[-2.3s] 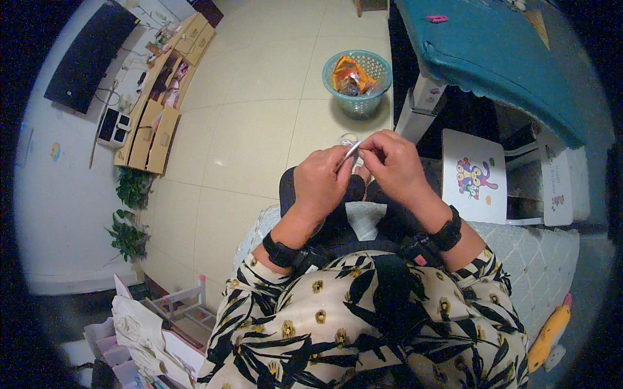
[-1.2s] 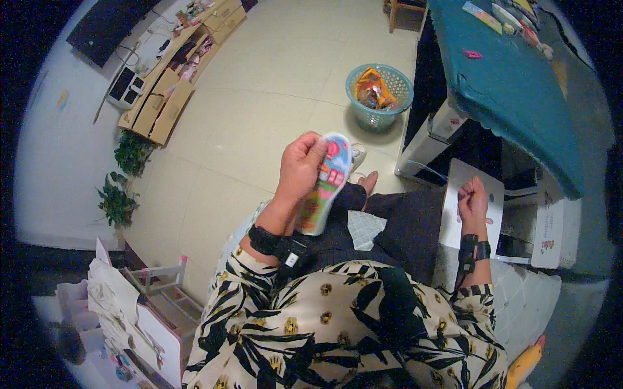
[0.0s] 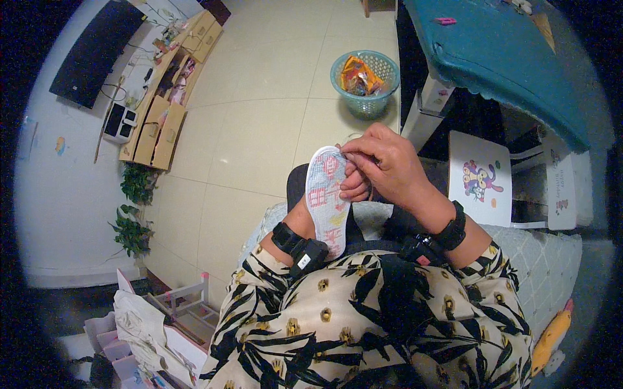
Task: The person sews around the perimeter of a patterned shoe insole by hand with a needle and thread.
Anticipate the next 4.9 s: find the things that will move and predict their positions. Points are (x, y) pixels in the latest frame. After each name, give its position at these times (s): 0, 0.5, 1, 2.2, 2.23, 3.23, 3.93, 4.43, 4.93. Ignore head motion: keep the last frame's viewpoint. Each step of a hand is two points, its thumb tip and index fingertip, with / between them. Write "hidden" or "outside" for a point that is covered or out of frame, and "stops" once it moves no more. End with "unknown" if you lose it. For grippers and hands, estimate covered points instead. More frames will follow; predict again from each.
colorful patterned shoe insole: (327, 200) (334, 192) (349, 205) (338, 203) (338, 204) (348, 181) (373, 189) (326, 182) (322, 203)
sewing needle with thread: (340, 150) (352, 146) (370, 148) (362, 153) (361, 154) (365, 151) (384, 175) (368, 165) (348, 152)
left hand: (336, 147)/(340, 174) (344, 146)/(351, 159) (358, 162)/(361, 162) (342, 153)/(348, 150) (343, 153)/(348, 150) (356, 160)/(354, 155) (367, 184)/(370, 180) (316, 141)/(321, 147) (331, 159)/(335, 173)
right hand: (356, 156)/(351, 148) (369, 154)/(364, 145) (374, 150)/(369, 146) (377, 154)/(377, 151) (375, 155)/(374, 152) (373, 155)/(374, 150) (389, 153)/(389, 158) (469, 153)/(470, 157) (365, 153)/(361, 148)

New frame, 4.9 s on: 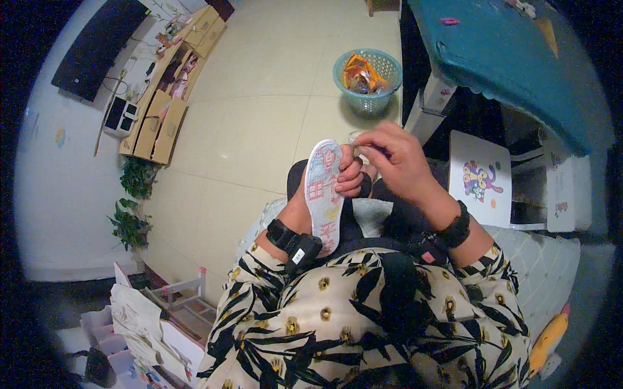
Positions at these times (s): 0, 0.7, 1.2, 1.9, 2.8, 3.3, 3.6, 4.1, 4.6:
colorful patterned shoe insole: (324, 196) (328, 197) (346, 201) (332, 195) (340, 198) (340, 199) (341, 199) (353, 191) (376, 183)
sewing needle with thread: (352, 146) (344, 149) (366, 142) hidden (362, 145) (363, 146) (364, 147) (373, 146) (382, 168)
left hand: (335, 153)/(338, 167) (338, 154)/(340, 172) (353, 154)/(360, 154) (333, 149)/(337, 153) (344, 148)/(349, 147) (346, 149)/(351, 148) (348, 149)/(352, 149) (360, 157)/(358, 154) (368, 177)/(367, 173)
right hand: (369, 148)/(365, 142) (358, 154)/(354, 147) (370, 149)/(365, 141) (428, 119)/(425, 120) (371, 149)/(370, 146) (375, 150)/(372, 145) (375, 150)/(373, 144) (374, 147)/(378, 144) (384, 152)/(384, 157)

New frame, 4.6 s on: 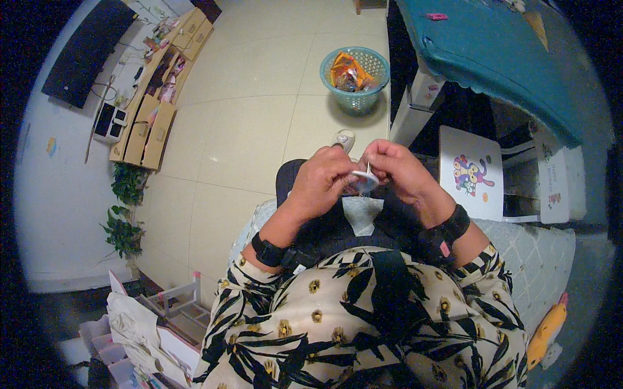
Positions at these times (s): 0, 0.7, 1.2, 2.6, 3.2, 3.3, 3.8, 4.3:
colorful patterned shoe insole: (362, 182) (304, 192) (314, 199) (329, 198) (331, 202) (331, 202) (318, 197) (326, 196)
sewing needle with thread: (368, 166) (409, 154) (320, 146) (345, 144) (349, 148) (348, 150) hidden hidden
left hand: (354, 176)/(354, 172) (294, 138)/(303, 149) (311, 140)/(323, 170) (332, 153)/(340, 148) (345, 156)/(353, 150) (344, 156)/(353, 150) (324, 149)/(329, 146) (330, 147)/(335, 145)
right hand: (370, 150)/(370, 156) (417, 142)/(415, 141) (337, 149)/(330, 142) (353, 147)/(350, 141) (360, 150)/(357, 142) (358, 153)/(357, 145) (415, 113)/(414, 112) (409, 131)/(408, 129)

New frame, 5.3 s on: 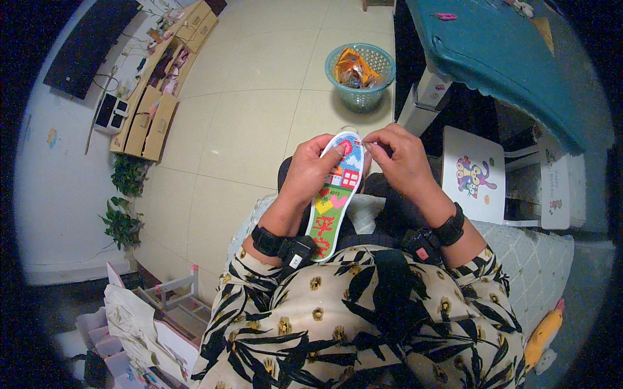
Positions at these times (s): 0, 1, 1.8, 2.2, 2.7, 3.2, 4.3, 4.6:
colorful patterned shoe insole: (335, 194) (337, 195) (363, 177) (340, 182) (320, 190) (318, 194) (329, 195) (337, 197)
sewing needle with thread: (363, 143) (364, 144) (392, 152) (405, 156) (412, 150) (330, 141) (342, 138) (354, 133)
left hand: (346, 146)/(350, 145) (347, 149)/(349, 145) (360, 167)/(358, 167) (340, 150)/(341, 157) (315, 133)/(321, 146) (313, 131)/(328, 170) (327, 139)/(341, 148) (349, 148)/(354, 146)
right hand: (372, 146)/(372, 142) (376, 148)/(374, 142) (372, 160)/(372, 166) (423, 137)/(423, 143) (417, 143)/(416, 144) (344, 143)/(339, 138) (359, 144)/(354, 136) (361, 143)/(358, 130)

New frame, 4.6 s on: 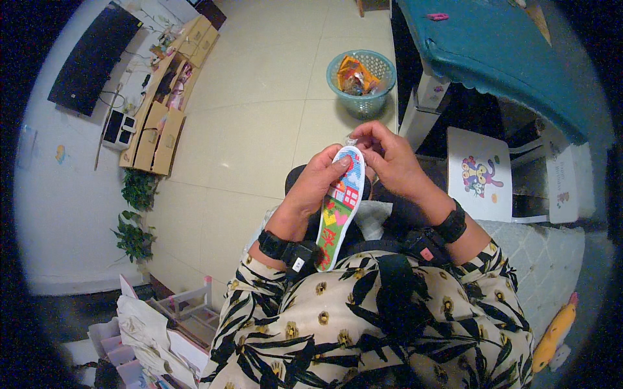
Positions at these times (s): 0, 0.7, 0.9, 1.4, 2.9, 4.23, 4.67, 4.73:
colorful patterned shoe insole: (342, 204) (325, 203) (321, 205) (328, 207) (331, 208) stops
sewing needle with thread: (354, 142) (375, 139) (381, 139) (395, 137) (352, 157) stops
left hand: (350, 156)/(356, 155) (330, 154)/(335, 148) (320, 154)/(326, 150) (332, 157)/(337, 156) (338, 159)/(342, 159) stops
right hand: (362, 151)/(358, 139) (437, 111)/(434, 111) (518, 114)/(513, 112) (399, 137)/(398, 136) (361, 159)/(362, 156) stops

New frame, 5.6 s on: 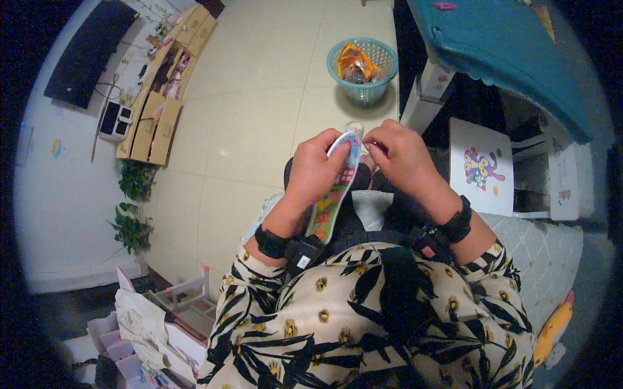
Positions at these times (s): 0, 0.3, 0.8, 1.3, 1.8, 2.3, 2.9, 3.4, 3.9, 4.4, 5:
colorful patterned shoe insole: (337, 190) (344, 194) (373, 165) (340, 166) (331, 178) (332, 186) (337, 182) (344, 188) (312, 172) (315, 180) (331, 185)
sewing needle with thread: (362, 143) (368, 136) (407, 143) (436, 148) (409, 130) (336, 133) (348, 127) (367, 130) (450, 115) (514, 109) (361, 129)
left hand: (348, 145)/(348, 142) (363, 144)/(358, 144) (370, 153)/(369, 151) (336, 130)/(338, 140) (330, 118)/(339, 133) (326, 123)/(344, 142) (335, 128)/(342, 132) (358, 136)/(363, 131) (306, 129)/(306, 123) (298, 132)/(305, 129) (322, 137)/(330, 133)
right hand: (372, 145)/(373, 143) (374, 140)/(380, 135) (382, 143)/(382, 149) (461, 136)/(460, 142) (409, 128)/(408, 126) (350, 133)/(347, 127) (360, 132)/(357, 124) (375, 131)/(371, 123) (467, 99)/(465, 102) (541, 109)/(537, 104) (374, 129)/(369, 127)

